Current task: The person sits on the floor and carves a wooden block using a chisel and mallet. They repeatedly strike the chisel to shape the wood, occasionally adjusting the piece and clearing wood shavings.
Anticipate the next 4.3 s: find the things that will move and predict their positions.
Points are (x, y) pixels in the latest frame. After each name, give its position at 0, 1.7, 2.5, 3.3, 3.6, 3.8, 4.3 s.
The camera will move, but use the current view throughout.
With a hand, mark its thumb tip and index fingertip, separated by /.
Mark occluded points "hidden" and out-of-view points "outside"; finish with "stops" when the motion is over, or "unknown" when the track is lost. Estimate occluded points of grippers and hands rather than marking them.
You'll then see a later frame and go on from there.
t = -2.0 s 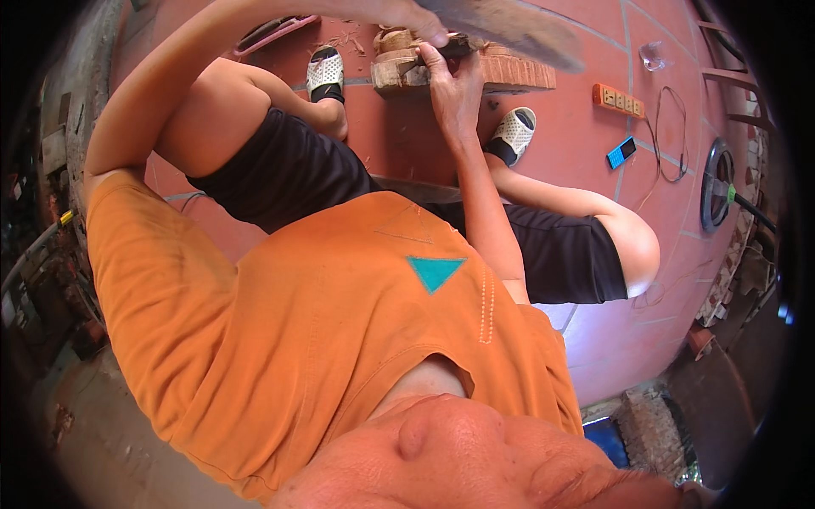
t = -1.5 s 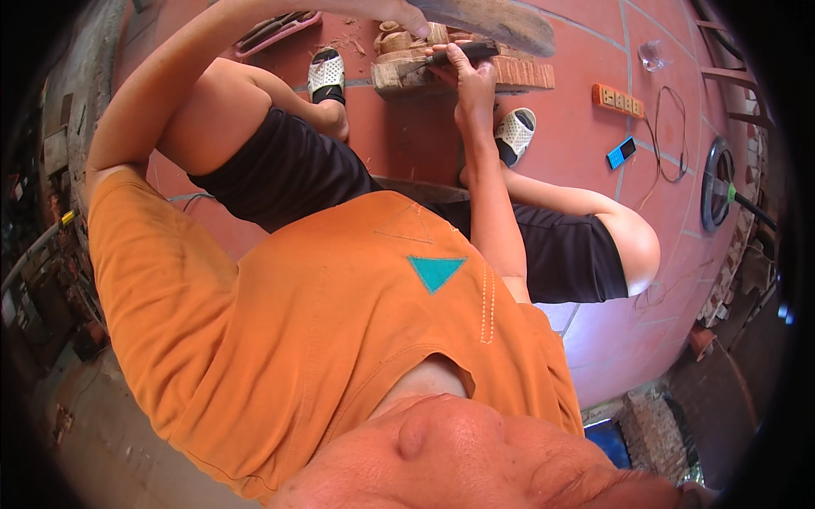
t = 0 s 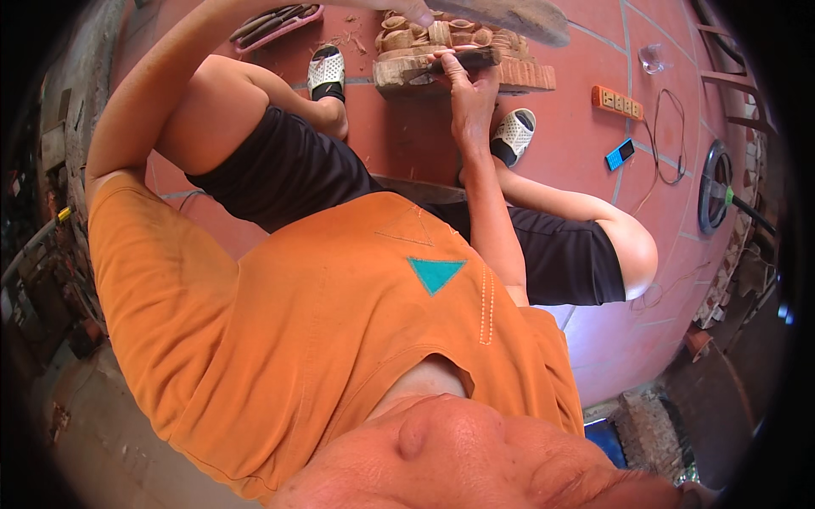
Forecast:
long wooden mallet: (484, 8) (459, 27) outside (328, 12) (311, 14) (324, 16) (321, 21)
dark-handled chisel: (456, 61) (453, 61) (451, 58) (488, 53) (484, 64) (467, 61) (450, 58)
left hand: (419, 16)/outside (417, 44)/(468, 0) outside (294, 29)/outside (289, 36)/outside stops
right hand: (444, 55)/(454, 50) (440, 51)/(448, 46) (439, 51)/(448, 46) (475, 43)/(488, 36) (474, 57)/(487, 49) (458, 55)/(468, 45) (418, 61)/(432, 51)

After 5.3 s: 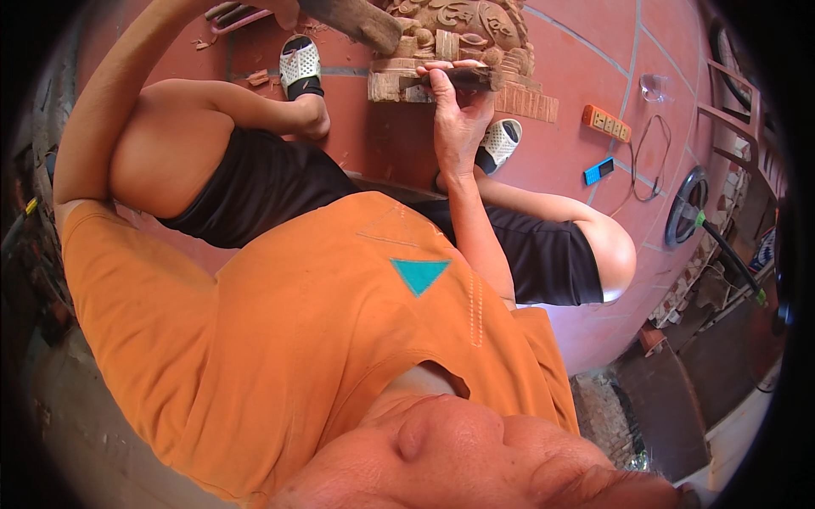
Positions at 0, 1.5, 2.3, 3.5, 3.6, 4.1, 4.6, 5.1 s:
long wooden mallet: (325, 9) (527, 66) (527, 84) (499, 63) (523, 64) (501, 57) (494, 55) (472, 35)
dark-handled chisel: (461, 79) (455, 81) (447, 87) (450, 77) (452, 78) (457, 77) (449, 76) (455, 71)
left hand: (281, 25)/outside (469, 78)/(553, 35) (474, 104)/(557, 60) (451, 67)/(529, 25) (465, 79)/(541, 29) (463, 78)/(538, 26) (454, 73)/(520, 21) (414, 51)/(497, 7)
right hand: (431, 72)/(446, 65) (436, 74)/(456, 63) (428, 73)/(444, 64) (438, 68)/(448, 60) (439, 69)/(451, 61) (439, 69)/(454, 62) (430, 67)/(443, 58) (450, 62)/(461, 54)

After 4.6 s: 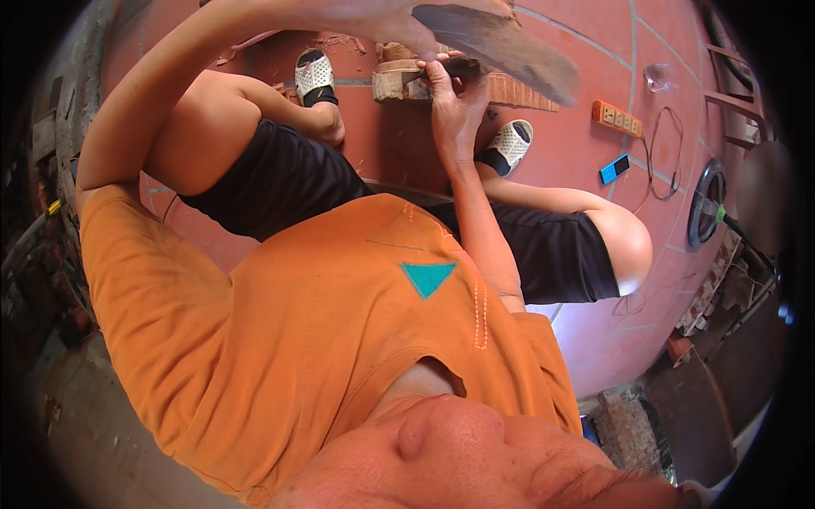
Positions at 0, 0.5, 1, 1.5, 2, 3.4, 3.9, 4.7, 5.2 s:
long wooden mallet: (474, 33) (454, 20) (479, 28) (461, 33) outside (329, 86) (367, 74) (370, 88) (371, 88)
dark-handled chisel: (448, 70) (455, 66) (454, 70) (454, 68) (470, 70) (693, 156) (506, 15) (465, 28) (484, 47)
left hand: (439, 51)/(495, 3) (403, 38)/outside (418, 46)/(479, 1) (415, 47)/(475, 4) outside (356, 61)/(357, 51) (393, 87)/(382, 63) (389, 113)/(372, 73) (391, 125)/(369, 90)
right hand: (430, 63)/(442, 55) (448, 57)/(459, 50) (443, 63)/(455, 55) (447, 60)/(457, 53) (462, 61)/(471, 56) (712, 154)/(704, 121) (493, 8)/outside (451, 48)/(450, 21) (477, 67)/(475, 55)

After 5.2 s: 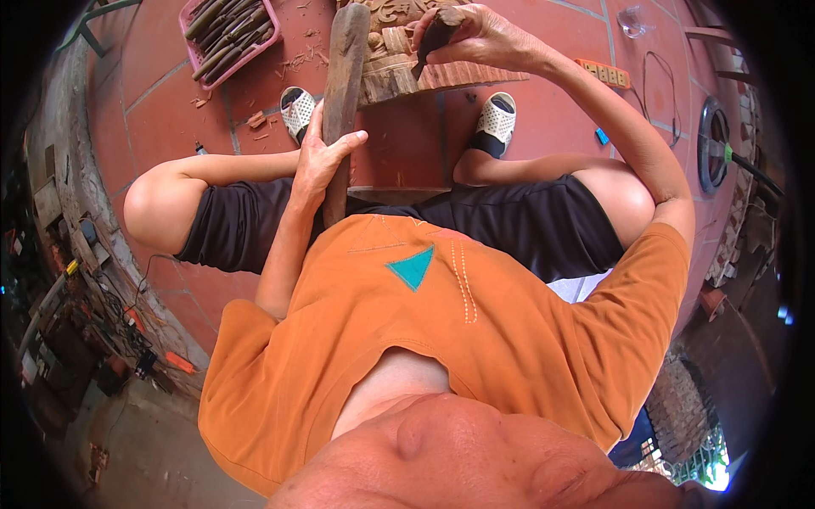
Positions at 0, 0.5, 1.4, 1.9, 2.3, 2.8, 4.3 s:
long wooden mallet: (340, 104) (339, 105) (340, 106) (337, 106) (280, 102) (272, 106) (293, 109)
dark-handled chisel: (433, 38) (403, 35) (369, 46) (354, 58) (349, 65) stops
left hand: (366, 137)/(341, 105) (364, 133)/(339, 99) (365, 134)/(339, 98) (360, 131)/(336, 96) (314, 129)/(291, 106) (314, 139)/(285, 112) (316, 134)/(303, 119)
right hand: (431, 60)/(427, 48) (403, 62)/(395, 40) (378, 66)/(371, 37) (367, 78)/(341, 49) (364, 81)/(339, 58) stops

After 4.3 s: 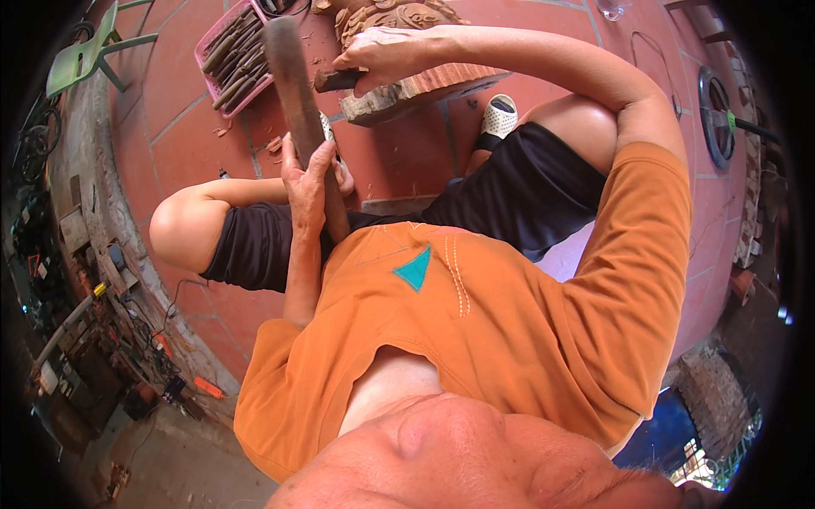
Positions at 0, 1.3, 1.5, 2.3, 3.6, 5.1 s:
long wooden mallet: (303, 121) (284, 126) (310, 122) (302, 127) stops
dark-handled chisel: (346, 79) (346, 80) (348, 79) (366, 60) (347, 85) (353, 69)
right hand: (361, 92)/(345, 74) (359, 95)/(351, 75) (359, 94)/(353, 75) (381, 78)/(373, 58) (359, 100)/(352, 81) (358, 95)/(350, 69)

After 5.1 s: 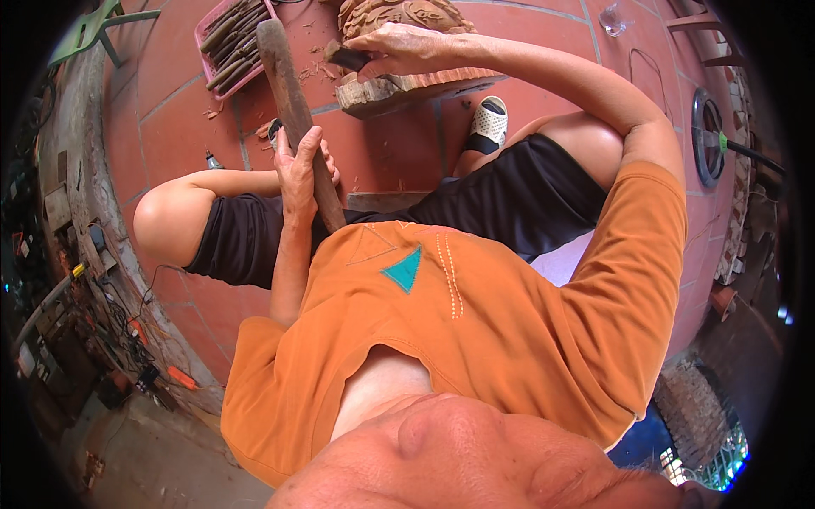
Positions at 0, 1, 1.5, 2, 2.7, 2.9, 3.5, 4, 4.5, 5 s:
long wooden mallet: (297, 118) (299, 121) (310, 116) (300, 117) (310, 116) (278, 119) (295, 117) (299, 117) (312, 112) (326, 110)
dark-handled chisel: (353, 59) (352, 67) (353, 73) (355, 72) (356, 79) (358, 82) (356, 80) (383, 36) (420, 28) (435, 45)
left hand: (318, 127)/(306, 128) (319, 133)/(310, 130) (331, 139)/(319, 127) (328, 138)/(317, 130) (331, 140)/(322, 126) (326, 138)/(314, 127) (326, 139)/(317, 129) (325, 133)/(318, 129) (334, 131)/(327, 127) (347, 131)/(337, 125)
right hand: (355, 84)/(349, 59) (357, 88)/(346, 62) (362, 91)/(339, 62) (360, 89)/(352, 68) (365, 95)/(348, 72) (368, 98)/(339, 73) (369, 94)/(339, 72) (386, 62)/(372, 46) (414, 32)/(407, 27) (429, 56)/(420, 45)

